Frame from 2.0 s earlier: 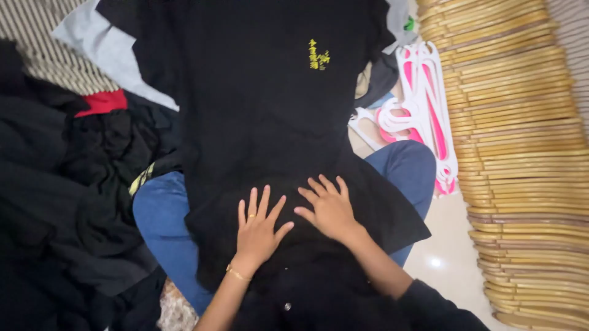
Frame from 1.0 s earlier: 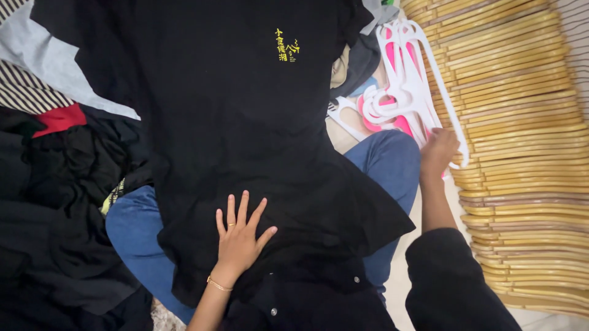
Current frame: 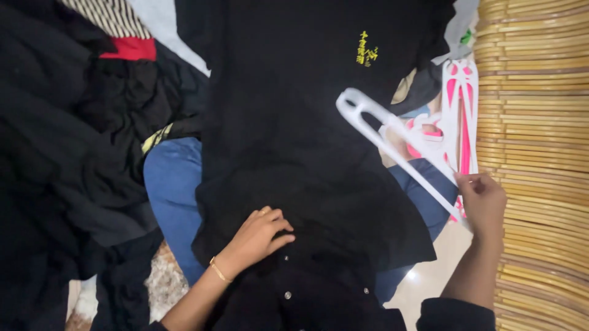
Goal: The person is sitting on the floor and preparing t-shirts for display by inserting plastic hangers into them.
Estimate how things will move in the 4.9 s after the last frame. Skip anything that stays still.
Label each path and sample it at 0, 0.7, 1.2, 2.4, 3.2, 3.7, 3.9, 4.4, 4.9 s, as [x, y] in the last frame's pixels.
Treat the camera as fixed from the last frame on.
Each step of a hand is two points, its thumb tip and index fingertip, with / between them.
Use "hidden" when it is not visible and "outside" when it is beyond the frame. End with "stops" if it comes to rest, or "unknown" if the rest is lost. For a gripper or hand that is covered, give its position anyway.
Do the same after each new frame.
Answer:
black t-shirt with yellow chest logo: [299, 115] [294, 119] [295, 107] [292, 110] [302, 113] [310, 93] [310, 96] [301, 103] [314, 93]
white plastic hanger: [412, 152] [452, 139] [275, 243] [329, 230] hidden hidden hidden hidden hidden
left hand: [290, 240]/[288, 232] [285, 215]/[284, 212] [285, 168]/[285, 165] [250, 181]/[237, 161] [242, 161]/[230, 153] [235, 141]/[235, 137] [233, 140]/[237, 136] [212, 138]/[218, 133] [252, 200]/[249, 206]
right hand: [459, 176]/[464, 185] [463, 182]/[466, 191] [359, 256]/[357, 255] [349, 223]/[363, 208] [478, 243]/[481, 237] [354, 160]/[359, 139] [340, 122]/[346, 98] [350, 117]/[353, 108] [370, 98]/[373, 83]

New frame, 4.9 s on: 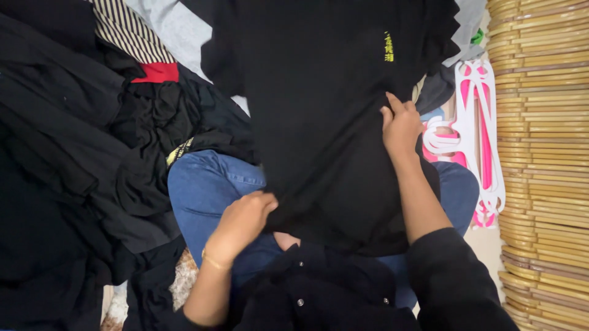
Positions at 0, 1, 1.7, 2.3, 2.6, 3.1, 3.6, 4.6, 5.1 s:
black t-shirt with yellow chest logo: [331, 106] [328, 122] [318, 107] [319, 101] [319, 103] [320, 99] [321, 91] [324, 114] [340, 110]
white plastic hanger: hidden hidden hidden hidden [367, 43] [360, 31] [341, 0] outside outside
left hand: [276, 204]/[273, 211] [296, 90]/[288, 75] [295, 87]/[281, 71] [291, 83]/[275, 71] [291, 83]/[276, 70] [262, 81]/[257, 57] [256, 87]/[255, 65] [346, 20]/[348, 1] outside
right hand: [384, 109]/[387, 95] [398, 169]/[394, 170] [363, 36]/[381, 40] [366, 24]/[378, 26] [374, 50]/[376, 40] outside outside [422, 73]/[460, 57] [467, 54]/[497, 38]

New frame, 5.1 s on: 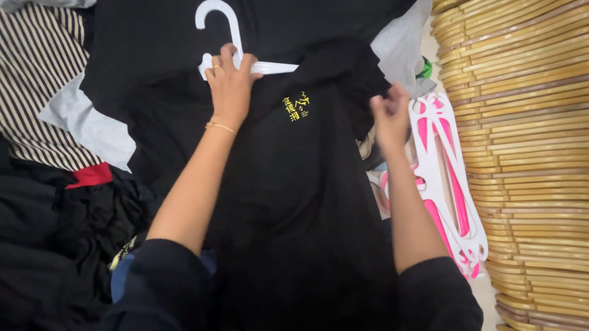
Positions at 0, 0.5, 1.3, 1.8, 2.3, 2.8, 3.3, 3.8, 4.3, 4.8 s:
black t-shirt with yellow chest logo: [281, 175] [291, 183] [289, 186] [288, 182] [282, 176] [281, 175] [286, 173] [281, 171] [285, 186] [282, 197]
white plastic hanger: [235, 66] [235, 68] [241, 61] [227, 56] [228, 42] [242, 49] [241, 47] [237, 28] [238, 82] [238, 82]
left hand: [258, 73]/[250, 60] [252, 75]/[246, 63] [254, 71]/[256, 54] [238, 66]/[239, 50] [235, 55]/[238, 31] [240, 51]/[243, 34] [240, 48]/[243, 33] [224, 42]/[225, 23] [199, 217]/[200, 218] [185, 226]/[187, 231]
right hand: [375, 102]/[394, 84] [475, 91]/[478, 82] [386, 110]/[392, 80] [448, 89]/[446, 77] [377, 82]/[376, 75] [338, 38]/[336, 36] [354, 31]/[351, 28] [325, 40]/[319, 16] [403, 231]/[406, 217] [413, 211]/[418, 204]

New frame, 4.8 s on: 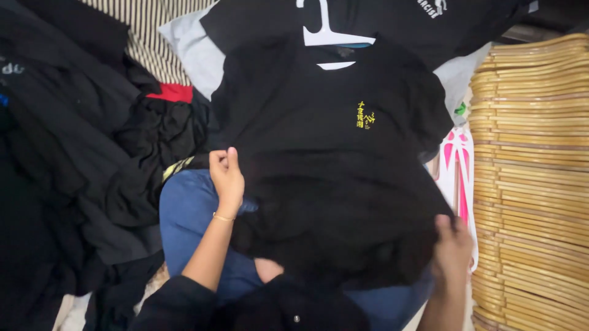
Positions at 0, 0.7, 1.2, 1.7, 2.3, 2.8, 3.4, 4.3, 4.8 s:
black t-shirt with yellow chest logo: [327, 161] [332, 160] [306, 154] [300, 148] [306, 140] [308, 140] [324, 155] [370, 180] [330, 118]
white plastic hanger: [329, 39] [329, 39] [329, 39] [334, 38] [315, 25] [311, 21] [348, 56] [349, 89] [373, 7]
left hand: [232, 152]/[231, 158] [226, 106]/[219, 100] [190, 95]/[188, 92] [166, 82]/[172, 87] [186, 86]/[182, 92] [201, 100]/[181, 87] [178, 106]/[181, 100] [290, 150]/[252, 130] [215, 72]/[217, 65]
right hand: [443, 220]/[448, 216] [428, 221]/[458, 213] [328, 86]/[327, 66] [347, 48]/[353, 38] [341, 26]/outside [359, 35]/[360, 9] [413, 77]/[420, 81] [447, 104]/[462, 105] [461, 44]/[466, 49]

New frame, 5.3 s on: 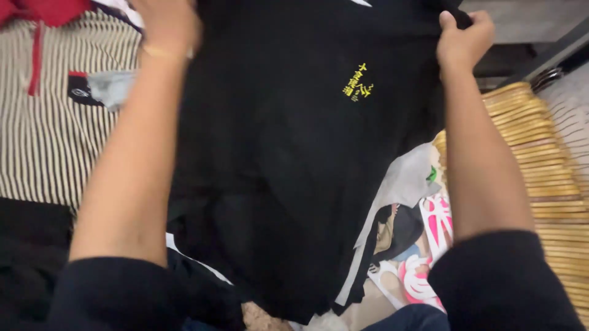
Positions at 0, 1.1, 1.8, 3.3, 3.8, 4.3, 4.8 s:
black t-shirt with yellow chest logo: [290, 129] [297, 160] [297, 161] [282, 157] [288, 152] [301, 157] [291, 169]
white plastic hanger: [361, 3] hidden hidden [376, 66] stops
left hand: [205, 16]/outside [141, 218]/[142, 208] [179, 235]/[175, 244] [281, 286]/[231, 290] [282, 286]/[230, 291] [286, 288]/[234, 292] [289, 283]/[239, 286]
right hand: [449, 19]/[464, 21] [311, 299]/[314, 304] [294, 320]/[294, 319] [432, 126]/[440, 130] [451, 112]/[460, 95] [451, 98]/[464, 83] [334, 183]/[345, 162]

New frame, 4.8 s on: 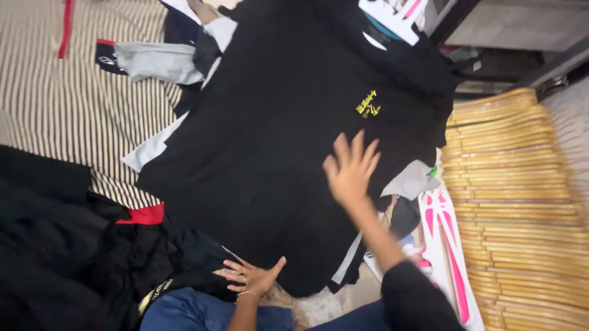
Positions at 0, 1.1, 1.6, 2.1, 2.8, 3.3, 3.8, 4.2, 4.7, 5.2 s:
black t-shirt with cartoon print: [138, 262] [138, 262] [138, 262] [138, 262] [138, 262] [138, 303] [277, 286] [296, 234] [306, 229] [337, 289]
left hand: [283, 258]/[234, 259] [273, 303]/[259, 283] [268, 323]/[263, 318] [267, 326]/[260, 321] outside [56, 321]/[77, 306] [182, 294]/[191, 297] [212, 206]/[203, 185] [269, 295]/[237, 266] outside
right hand: [331, 160]/[342, 139] [314, 310]/[325, 269] [300, 318]/[302, 309] [283, 322]/[289, 315] outside [224, 320]/[222, 292] [354, 246]/[353, 244] [390, 202]/[410, 178] [322, 292]/[345, 294] [486, 325]/[468, 327]

